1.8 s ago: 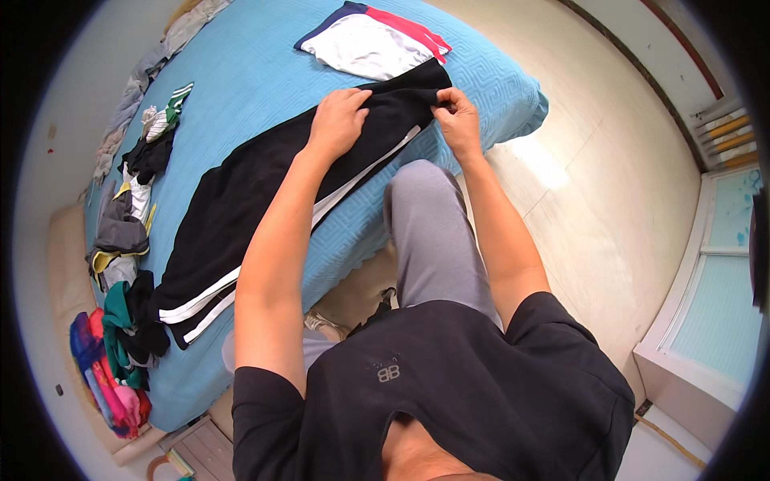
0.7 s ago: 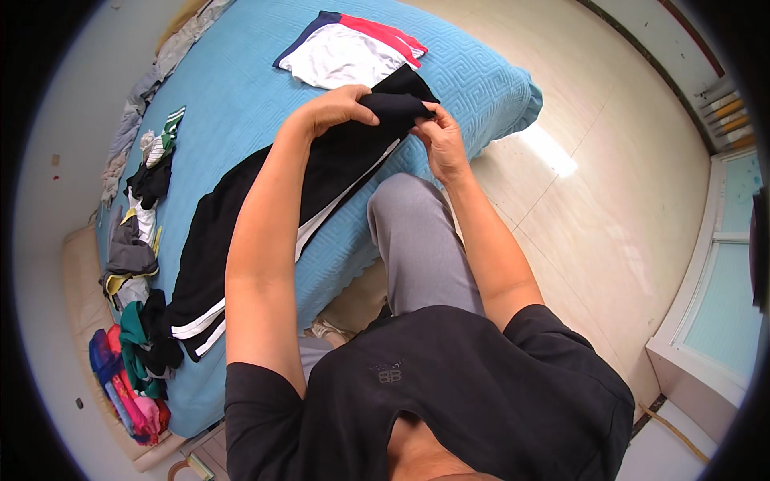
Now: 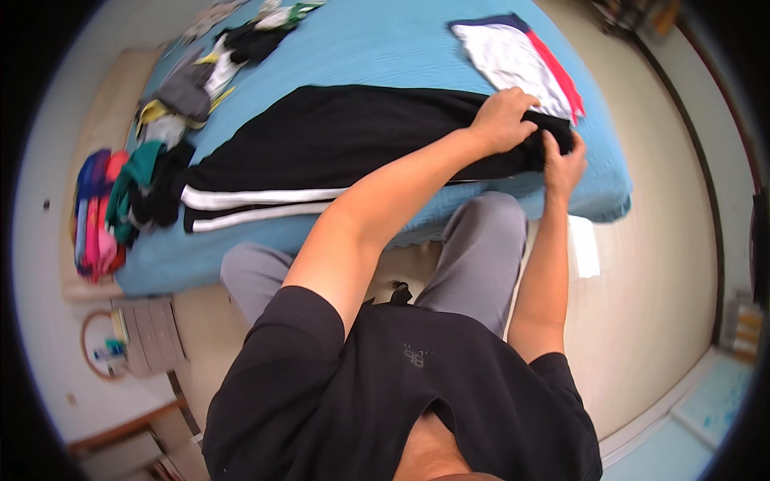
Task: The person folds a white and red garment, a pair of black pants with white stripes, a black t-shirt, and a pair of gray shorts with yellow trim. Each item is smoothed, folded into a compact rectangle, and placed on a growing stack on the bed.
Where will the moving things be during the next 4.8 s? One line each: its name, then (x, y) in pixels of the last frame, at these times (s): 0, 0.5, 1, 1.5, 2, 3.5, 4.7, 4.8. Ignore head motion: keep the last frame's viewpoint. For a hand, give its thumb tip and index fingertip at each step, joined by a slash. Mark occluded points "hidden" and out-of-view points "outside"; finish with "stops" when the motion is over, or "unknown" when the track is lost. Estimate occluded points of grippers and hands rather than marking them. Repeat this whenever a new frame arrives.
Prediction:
black pants with white stripes: (355, 142) (327, 141) (303, 157) (322, 153) (313, 179) (309, 119) (299, 122) (296, 125)
left hand: (530, 126)/(533, 106) (195, 173)/(185, 188) (188, 203)/(188, 211) (168, 208)/(171, 206) (148, 175)/(151, 174) (280, 137)/(262, 123) (275, 136)/(257, 123) (272, 140)/(253, 127)
right hand: (546, 133)/(572, 134) (563, 130)/(574, 134) (583, 90)/(580, 90) (570, 84)/(569, 80) (569, 24)/(563, 27) (320, 130)/(330, 97) (392, 108)/(405, 81) (396, 106)/(410, 81)

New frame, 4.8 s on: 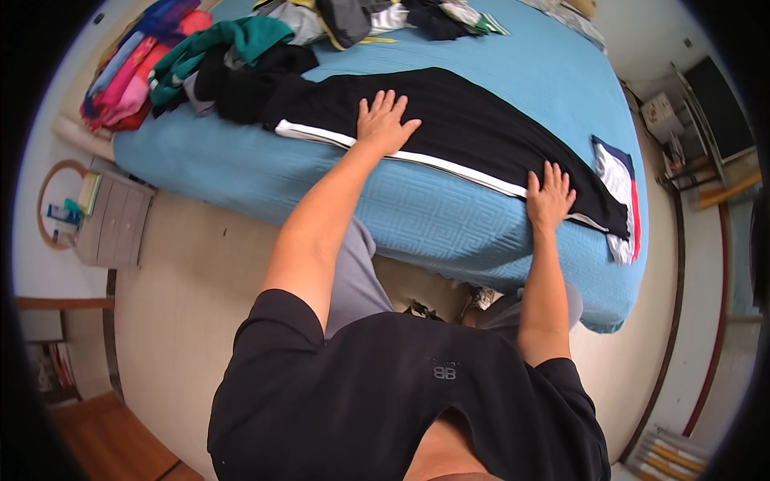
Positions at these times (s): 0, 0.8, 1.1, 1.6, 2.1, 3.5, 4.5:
black pants with white stripes: (445, 125) (440, 121) (437, 124) (484, 137) (489, 139) (495, 144) (444, 126)
left hand: (415, 120)/(399, 93) (314, 87)/(321, 85) (310, 89)/(304, 81) (426, 128)/(420, 102) (423, 128)/(419, 100) (448, 170)/(467, 163) (461, 190)/(478, 177)
right hand: (533, 174)/(551, 162) (542, 178)/(556, 167) (537, 175)/(551, 164) (534, 174)/(550, 165) (567, 197)/(583, 192) (617, 224)/(611, 225) (506, 179)/(510, 168)

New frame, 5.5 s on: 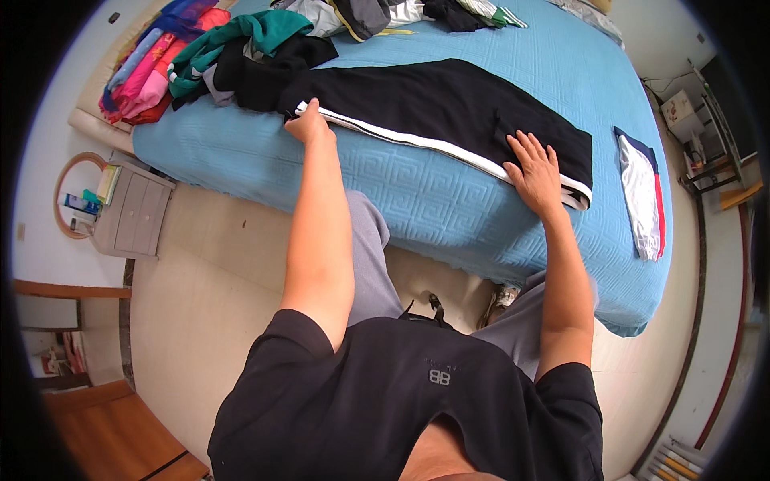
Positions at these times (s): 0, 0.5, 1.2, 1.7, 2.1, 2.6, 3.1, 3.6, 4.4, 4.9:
black pants with white stripes: (439, 111) (444, 110) (441, 112) (421, 114) (444, 115) (437, 112) (442, 111) (465, 108) (444, 106) (444, 106)
left hand: (316, 100)/(302, 106) (310, 102)/(309, 101) (291, 90)/(273, 92) (296, 97)/(301, 98) (297, 88)/(306, 90) (291, 89)/(303, 90) (305, 89)/(315, 97) (298, 90)/(309, 95) (321, 76)/(321, 68) (382, 124)/(385, 110)

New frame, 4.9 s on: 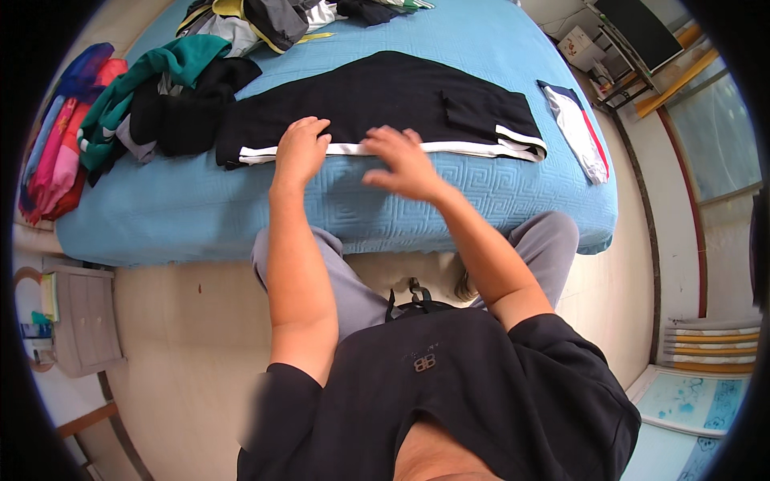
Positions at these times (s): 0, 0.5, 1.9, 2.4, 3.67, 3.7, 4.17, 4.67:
black pants with white stripes: (379, 102) (370, 109) (444, 108) (439, 109) (568, 122) stops
left hand: (328, 135)/(324, 120) (232, 141)/(225, 157) (510, 148)/(518, 130) (369, 98)/(351, 100) (450, 105)/(437, 83) (440, 106)/(426, 85) (377, 133)/(366, 107) (393, 146)/(384, 112)
right hand: (370, 172)/(371, 144) (336, 188)/(329, 150) (520, 125)/(520, 113) (518, 109)/(517, 114) (582, 151)/(595, 162) (583, 153)/(598, 163) (466, 132)/(470, 112) (365, 55)/(369, 38)

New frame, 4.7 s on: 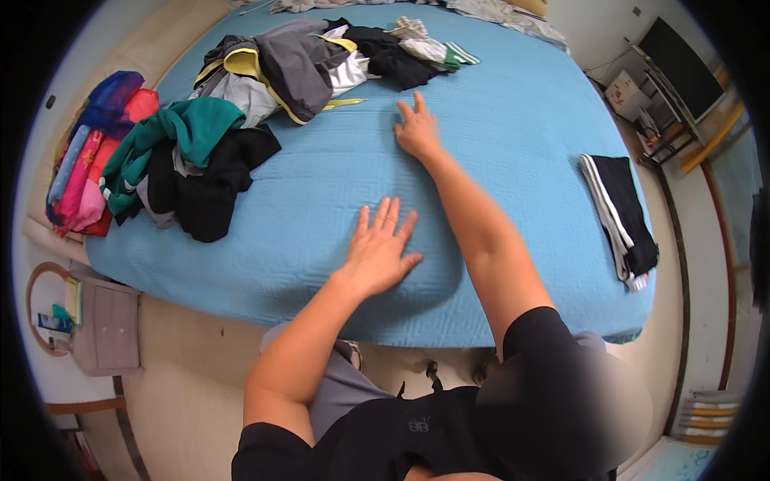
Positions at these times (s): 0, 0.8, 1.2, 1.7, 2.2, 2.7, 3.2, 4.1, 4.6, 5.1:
black t-shirt with red logo: (391, 59) (398, 143) (415, 185) (431, 217) (450, 200) (450, 224) (444, 218) (449, 209) (456, 214) (456, 177)
left hand: (417, 254)/(412, 211) (387, 226)/(389, 195) (389, 240)/(406, 226) (416, 268)/(414, 227) (427, 287)/(408, 276) (401, 245)/(399, 245) (339, 177)/(337, 172) (324, 173)/(331, 165) (341, 230)/(349, 222) (335, 276)/(326, 232)
right hand: (398, 126)/(404, 105) (402, 230)/(420, 242) (450, 281)/(460, 274) (479, 211)/(478, 203) (544, 195)/(557, 183) (499, 225)/(510, 203) (550, 193)/(552, 188) (427, 283)/(424, 277) (408, 318)/(426, 289) (599, 254)/(598, 222)

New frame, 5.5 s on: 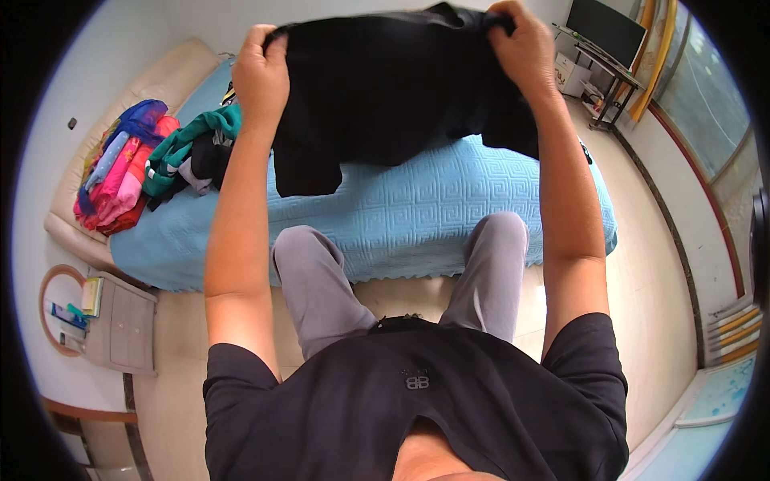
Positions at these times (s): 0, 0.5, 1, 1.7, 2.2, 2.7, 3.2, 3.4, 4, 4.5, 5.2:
black t-shirt with red logo: (391, 87) (391, 65) (398, 101) (392, 118) (395, 154) (400, 130) (404, 162) (403, 176) (402, 168) (404, 172) (398, 150)
left hand: (286, 33)/(279, 30) outside outside (250, 23)/(255, 27) (301, 71)/(291, 72) (337, 92)/(316, 69) (364, 100)/(350, 81) (361, 109)/(349, 95) (377, 107)/(362, 94) (374, 107)/(362, 94) (341, 178)/(324, 161)
right hand: (489, 21)/(490, 11) outside outside (547, 23)/(548, 23) (492, 68)/(493, 71) (479, 91)/(498, 75) (428, 102)/(441, 83) (428, 106)/(436, 93) (415, 103)/(427, 91) (420, 105)/(428, 93) (455, 173)/(471, 156)

